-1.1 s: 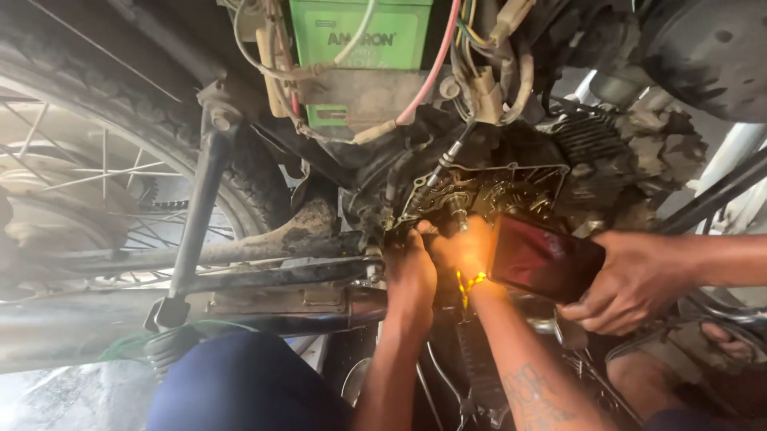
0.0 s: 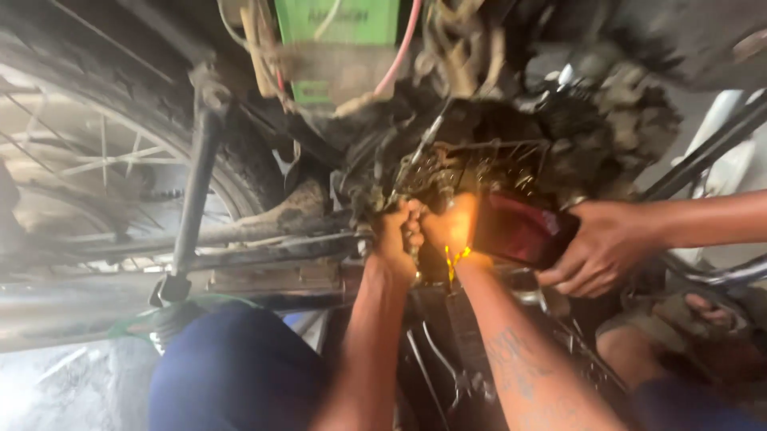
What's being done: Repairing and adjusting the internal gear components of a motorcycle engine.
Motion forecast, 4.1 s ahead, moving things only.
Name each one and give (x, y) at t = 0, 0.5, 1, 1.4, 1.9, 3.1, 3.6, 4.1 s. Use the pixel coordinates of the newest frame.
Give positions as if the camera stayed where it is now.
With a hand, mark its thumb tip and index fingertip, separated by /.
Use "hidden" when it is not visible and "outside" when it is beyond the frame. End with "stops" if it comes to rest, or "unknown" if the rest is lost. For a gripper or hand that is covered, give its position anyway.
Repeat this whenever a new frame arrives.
long metal screwdriver: hidden hidden hidden hidden (464, 320) (432, 295) (419, 303) (474, 316)
left hand: (405, 204)/(411, 209) (413, 208)/(415, 210) (407, 210)/(416, 210) (402, 210)/(404, 210) (399, 213)/(402, 211) (377, 229)/(405, 219) (381, 221)/(401, 214) (396, 217)/(405, 214)
right hand: (427, 214)/(443, 220) (528, 321)/(532, 323) (546, 233)/(541, 276) (532, 232)/(531, 278) (544, 242)/(537, 287) (451, 311)/(426, 318) (550, 236)/(545, 276) (533, 232)/(527, 275)

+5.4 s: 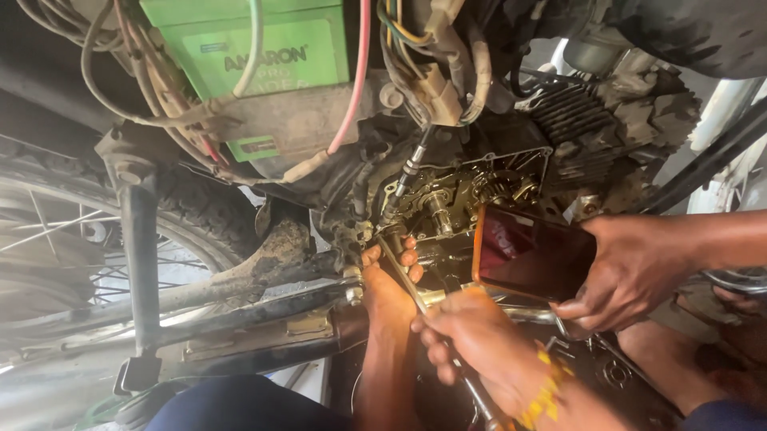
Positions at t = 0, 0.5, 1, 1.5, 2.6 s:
long metal screwdriver: (440, 333) (433, 330) (429, 320) stops
left hand: (377, 245)/(399, 239) (388, 238)/(408, 239) (382, 236)/(402, 236) (392, 236)/(401, 236) (386, 239)/(401, 228)
right hand: (425, 314)/(422, 331) (419, 286)/(425, 320) (419, 283)/(424, 315) (418, 287)/(424, 319) (415, 288)/(424, 313)

